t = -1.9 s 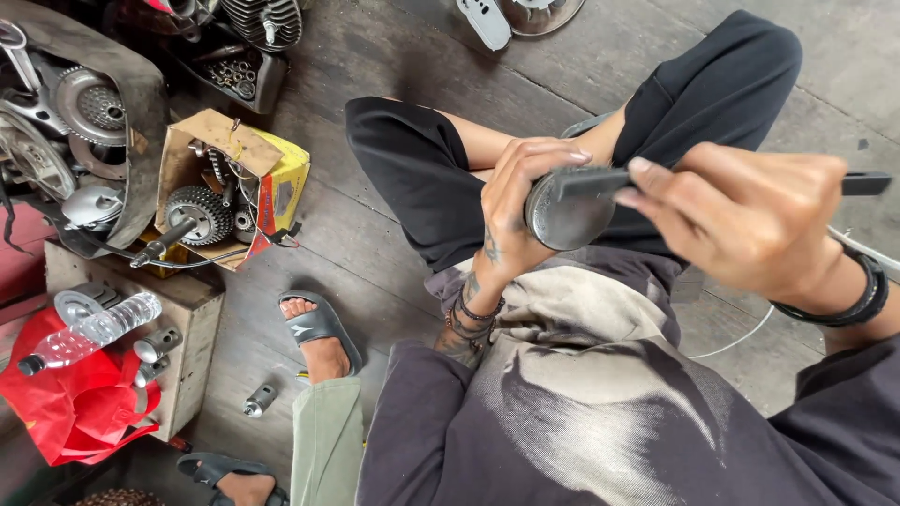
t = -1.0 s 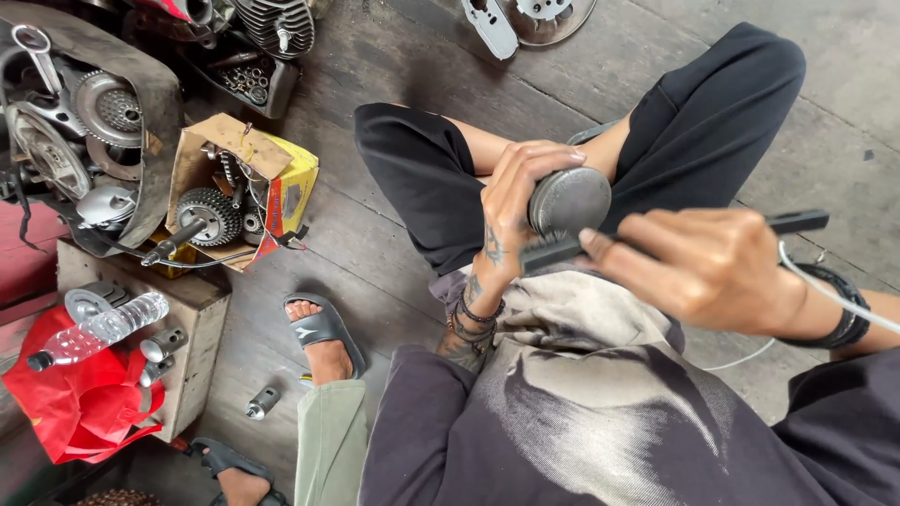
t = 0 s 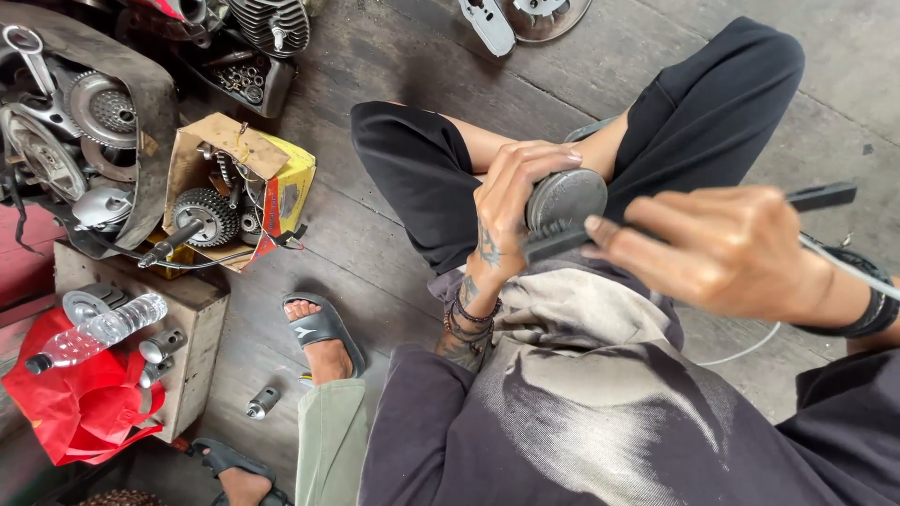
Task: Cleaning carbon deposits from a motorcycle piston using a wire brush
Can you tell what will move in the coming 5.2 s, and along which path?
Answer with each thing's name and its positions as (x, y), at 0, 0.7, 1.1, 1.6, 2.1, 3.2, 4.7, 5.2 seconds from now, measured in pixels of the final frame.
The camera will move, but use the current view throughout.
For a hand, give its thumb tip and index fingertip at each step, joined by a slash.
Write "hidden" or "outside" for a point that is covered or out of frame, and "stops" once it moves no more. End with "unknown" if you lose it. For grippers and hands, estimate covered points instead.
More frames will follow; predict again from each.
silver motorcycle piston: (567, 204) (539, 194) (550, 184) (537, 179) (542, 172) (528, 142) (498, 166) (494, 166)
black-handled wire brush: (686, 221) (708, 170) (691, 193) (719, 176) (701, 189) (667, 161) hidden hidden
left hand: (581, 200)/(575, 160) (587, 227)/(553, 148) (589, 238)/(575, 146) (575, 226)/(552, 140) (584, 216)/(546, 133) (576, 156)/(520, 100) (550, 193)/(497, 114) (547, 189)/(491, 112)
right hand: (604, 228)/(610, 223) (630, 173)/(648, 169) (613, 202)/(624, 194) (637, 175)/(650, 175) (615, 190)/(628, 188) (595, 147)/(602, 155) unknown

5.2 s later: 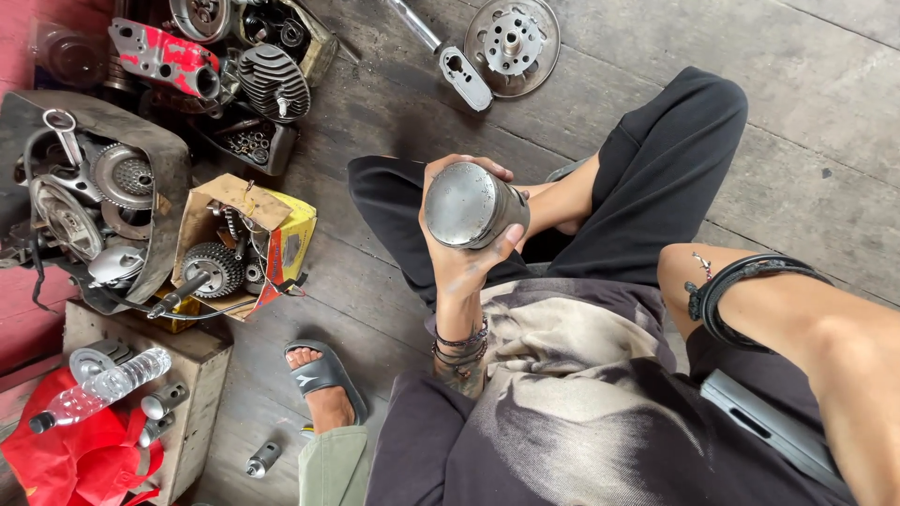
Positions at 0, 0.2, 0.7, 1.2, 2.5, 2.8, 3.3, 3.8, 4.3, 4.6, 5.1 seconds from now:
silver motorcycle piston: (474, 207) (474, 207) (477, 211) (508, 216) (501, 197) (499, 197) (492, 198) (487, 191) (481, 188) stops
black-handled wire brush: hidden hidden (756, 326) (632, 120) (634, 154) (638, 135) (634, 135) (639, 148) (625, 174) (632, 159) (629, 154)
left hand: (522, 224)/(469, 159) (521, 223)/(468, 158) (522, 234)/(472, 162) (490, 249)/(492, 181) (473, 202)/(487, 115) (462, 198)/(487, 120) (432, 190)/(494, 127) (444, 201)/(468, 132) (452, 209)/(446, 144) (448, 217)/(441, 150) (442, 218)/(443, 147)

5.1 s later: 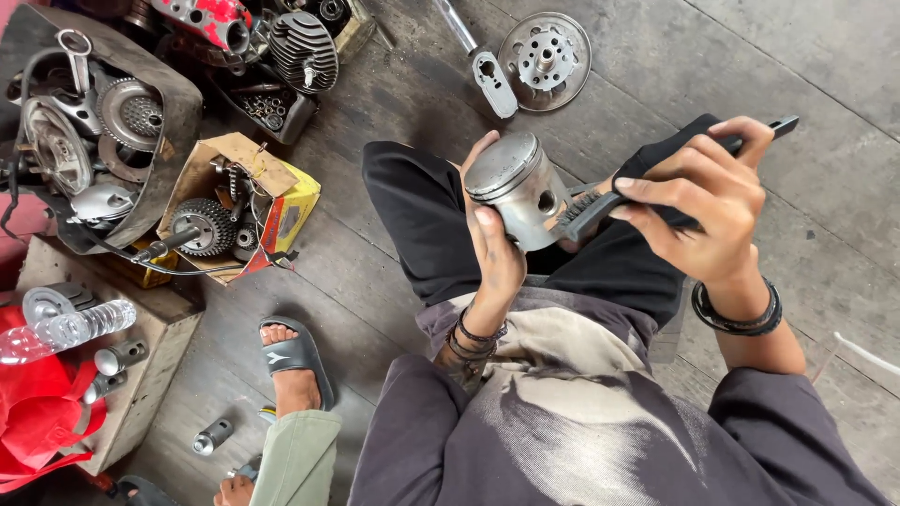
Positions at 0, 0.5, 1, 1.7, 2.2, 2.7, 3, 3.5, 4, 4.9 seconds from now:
silver motorcycle piston: (519, 190) (524, 190) (534, 195) (521, 187) (515, 194) (534, 197) (537, 210) (550, 207) (569, 211) (567, 208)
black-handled wire brush: (672, 179) (682, 179) (698, 190) (645, 213) (668, 167) (662, 177) (645, 228) (807, 187) (756, 302) (698, 270)
left hand: (483, 209)/(490, 143) (493, 207)/(494, 142) (508, 212)/(507, 145) (518, 221)/(490, 145) (470, 208)/(489, 142) (474, 186)/(529, 124) (510, 199)/(555, 136) (546, 212)/(544, 132) (575, 221)/(558, 140) (572, 213)/(551, 140)
right hand: (595, 217)/(609, 206) (592, 220)/(606, 209) (623, 201)/(640, 196) (617, 220)/(628, 217) (690, 154)/(652, 161) (647, 198)/(653, 175) (619, 220)/(619, 214) (829, 190)/(815, 161) (820, 365)/(814, 314) (664, 276)/(699, 243)

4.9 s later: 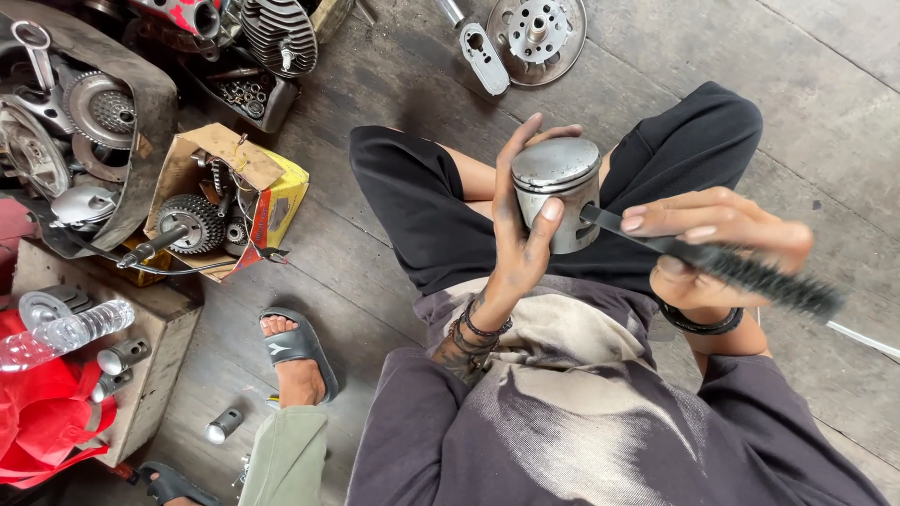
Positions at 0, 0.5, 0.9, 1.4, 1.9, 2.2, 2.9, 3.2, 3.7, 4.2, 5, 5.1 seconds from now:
silver motorcycle piston: (557, 193) (554, 193) (561, 200) (578, 190) (575, 178) (584, 186) (572, 203) (561, 197) (527, 178) (521, 194) (539, 178) (542, 182)
black-handled wire brush: (696, 257) (717, 261) (695, 260) (677, 222) (675, 274) (704, 275) (748, 245) (781, 218) (680, 155) (697, 154) (733, 234) (720, 236)
left hand: (562, 199)/(538, 118) (556, 199)/(534, 117) (550, 194)/(554, 122) (564, 180)/(570, 130) (578, 188)/(558, 123) (595, 210)/(570, 132) (605, 251)/(561, 146) (580, 223)/(539, 145) (463, 153)/(533, 125) (470, 164)/(529, 141) (503, 170)/(525, 124) (512, 176)/(529, 127)
right hand: (660, 263)/(698, 228) (682, 256)/(733, 232) (656, 270)/(660, 262) (627, 206)/(625, 206) (647, 290)/(685, 263) (675, 281)/(713, 260) (720, 254)/(747, 220) (856, 252)/(861, 238) (711, 128)/(690, 103) (725, 146)/(717, 119) (756, 229)/(711, 221) (712, 224)/(681, 217)

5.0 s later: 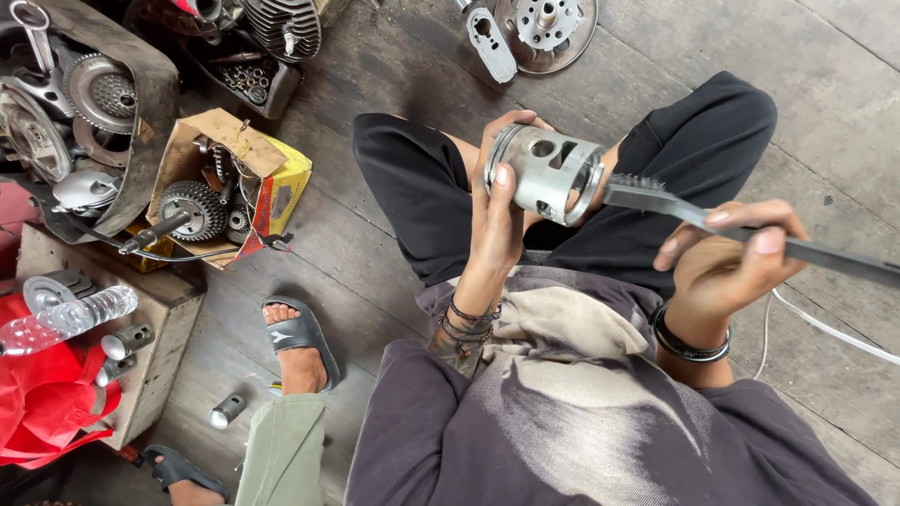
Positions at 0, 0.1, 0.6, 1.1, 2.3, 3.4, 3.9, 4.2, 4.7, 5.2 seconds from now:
silver motorcycle piston: (546, 173) (549, 177) (563, 184) (573, 194) (561, 210) (546, 209) (541, 157) (532, 138) (540, 100) (547, 125)
black-handled wire brush: (745, 232) (732, 234) (684, 255) (711, 235) (757, 257) (742, 262) (707, 304) (691, 275) (660, 261) (677, 238)
left hand: (509, 165)/(533, 118) (518, 171)/(536, 120) (540, 177)/(546, 131) (544, 176)/(563, 145) (531, 221)/(557, 162) (505, 227)/(527, 159) (490, 180)/(501, 62) (479, 140)/(517, 64) (476, 90)/(550, 31) (480, 108)/(554, 44)
right hand: (770, 227)/(722, 218) (724, 221)/(691, 214) (648, 217)/(634, 216) (638, 228)/(670, 207) (773, 278)/(792, 245) (782, 292)/(773, 254) (654, 309)/(671, 269) (637, 267)/(663, 254) (616, 243)/(642, 239) (637, 209)/(633, 201)

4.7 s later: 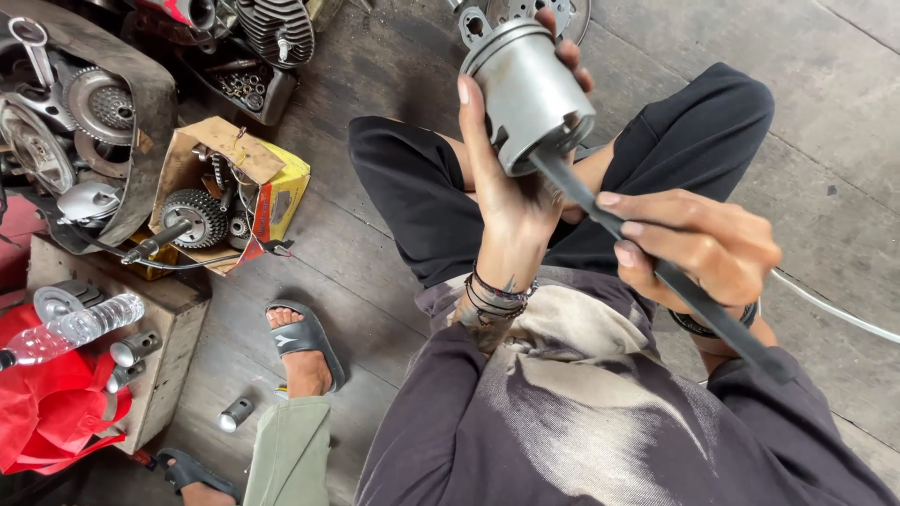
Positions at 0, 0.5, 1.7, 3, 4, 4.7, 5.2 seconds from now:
silver motorcycle piston: (529, 97) (538, 121) (540, 148) (572, 212) (592, 236) (607, 266) (600, 264)
black-handled wire brush: (654, 257) (670, 233) (691, 212) (767, 215) (700, 220) (697, 225) (678, 242)
left hand: (463, 89)/(536, 26) (469, 106)/(542, 39) (481, 130)/(532, 96) (569, 274)/(586, 171) (606, 263)/(617, 205) (615, 303)/(637, 237) (611, 308)/(633, 241)
right hand: (609, 239)/(635, 235) (629, 205)/(626, 196) (668, 191)/(635, 186) (692, 221)/(734, 219) (638, 228)/(658, 221) (620, 250)/(631, 236) (621, 261)/(636, 253)

